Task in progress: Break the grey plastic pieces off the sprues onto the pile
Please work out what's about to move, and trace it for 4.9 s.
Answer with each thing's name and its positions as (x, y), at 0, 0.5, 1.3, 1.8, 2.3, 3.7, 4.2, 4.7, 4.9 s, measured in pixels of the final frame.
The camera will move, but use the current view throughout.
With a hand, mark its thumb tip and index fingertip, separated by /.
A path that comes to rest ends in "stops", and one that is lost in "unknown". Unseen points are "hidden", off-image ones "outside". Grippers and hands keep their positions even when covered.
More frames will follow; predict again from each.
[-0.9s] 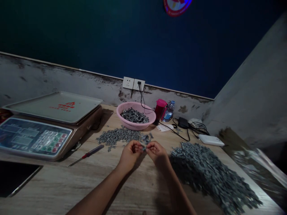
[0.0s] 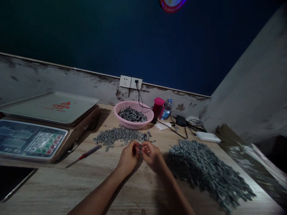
grey plastic piece: hidden hidden hidden hidden hidden hidden (145, 146) (144, 151) (143, 152)
left hand: (139, 153)/(140, 147) (140, 152)/(140, 146) (141, 151)/(143, 147) (141, 149)/(142, 147) (141, 151)/(143, 150) (106, 150)/(112, 149) (109, 152)/(112, 152) (131, 146)/(130, 146) (144, 146)/(141, 145)
right hand: (143, 152)/(141, 146) (143, 152)/(141, 144) (142, 152)/(144, 143) (142, 151)/(144, 141) (144, 148)/(146, 143) (139, 150)/(138, 148) (143, 147)/(144, 144) (146, 147)/(144, 146) (144, 148)/(143, 148)

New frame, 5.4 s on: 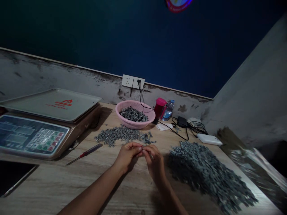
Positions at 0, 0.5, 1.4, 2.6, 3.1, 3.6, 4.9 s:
grey plastic piece: (143, 149) (144, 151) (144, 155) (146, 162) (144, 159) (144, 153) (145, 154)
left hand: (144, 148)/(141, 147) (145, 149)/(143, 148) (145, 156)/(146, 152) (144, 163)/(153, 150) (145, 161)/(152, 147) (143, 155)/(145, 145) (146, 156)/(147, 153)
right hand: (144, 151)/(141, 150) (143, 151)/(143, 151) (145, 156)/(143, 155) (146, 164)/(146, 157) (145, 160)/(145, 151) (147, 153)/(148, 145) (147, 154)/(149, 155)

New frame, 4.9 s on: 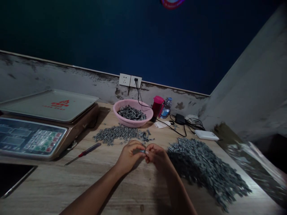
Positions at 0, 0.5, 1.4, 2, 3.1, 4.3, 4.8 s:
left hand: (144, 153)/(145, 150) (146, 154)/(146, 153) (142, 152)/(142, 153) (141, 149)/(138, 149) (141, 148)/(139, 145) (141, 149)/(141, 147) (144, 154)/(146, 152)
right hand: (145, 151)/(147, 152) (145, 152)/(148, 150) (143, 154)/(142, 154) (146, 147)/(145, 146) (145, 150)/(142, 146) (143, 151)/(145, 142) (145, 153)/(146, 145)

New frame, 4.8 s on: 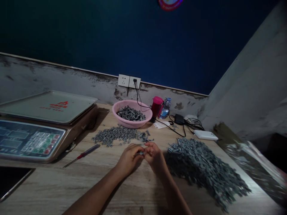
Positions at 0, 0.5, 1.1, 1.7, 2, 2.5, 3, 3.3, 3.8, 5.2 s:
grey plastic piece: hidden hidden hidden hidden hidden hidden (143, 147) (143, 152) (141, 150) (143, 155)
left hand: (143, 155)/(145, 153) (141, 153)/(143, 152) (139, 153)/(142, 151) (139, 151)/(141, 150) (122, 143)/(122, 140) (118, 144)/(122, 143) (118, 146)/(121, 146) (136, 144)/(135, 143) (142, 150)/(138, 148) (142, 154)/(140, 145)
right hand: (145, 154)/(145, 146) (144, 153)/(146, 147) (143, 151)/(144, 149) (143, 149)/(146, 148) (180, 152)/(179, 150) (137, 146)/(135, 145) (140, 147)/(141, 149) (143, 146)/(142, 146) (142, 147)/(141, 148) (141, 150)/(142, 147)

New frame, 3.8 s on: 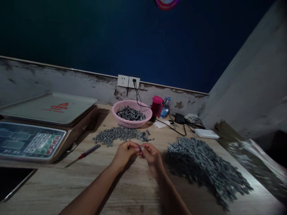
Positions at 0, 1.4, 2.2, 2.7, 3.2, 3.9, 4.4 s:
left hand: (141, 149)/(138, 148) (142, 153)/(139, 144) (140, 149)/(140, 148) (142, 152)/(143, 149) (142, 153)/(143, 152) (140, 151)/(141, 151) (140, 146)/(137, 143)
right hand: (141, 147)/(141, 147) (141, 149)/(142, 147) (145, 147)/(144, 148) (146, 150)/(145, 151) (142, 151)/(145, 150) (141, 150)/(141, 153) (143, 148)/(141, 147)

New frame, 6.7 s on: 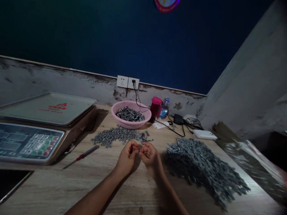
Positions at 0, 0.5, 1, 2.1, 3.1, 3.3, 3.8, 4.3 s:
left hand: (138, 151)/(138, 148) (140, 154)/(143, 153) (138, 153)/(142, 151) (125, 144)/(126, 142) (134, 143)/(133, 142) (138, 146)/(136, 146) (140, 148)/(138, 148) (140, 147)/(137, 145)
right hand: (140, 153)/(141, 144) (143, 153)/(144, 145) (142, 150)/(143, 147) (179, 153)/(177, 152) (141, 144)/(142, 143) (141, 147)/(141, 146) (140, 148)/(142, 148) (140, 150)/(142, 149)

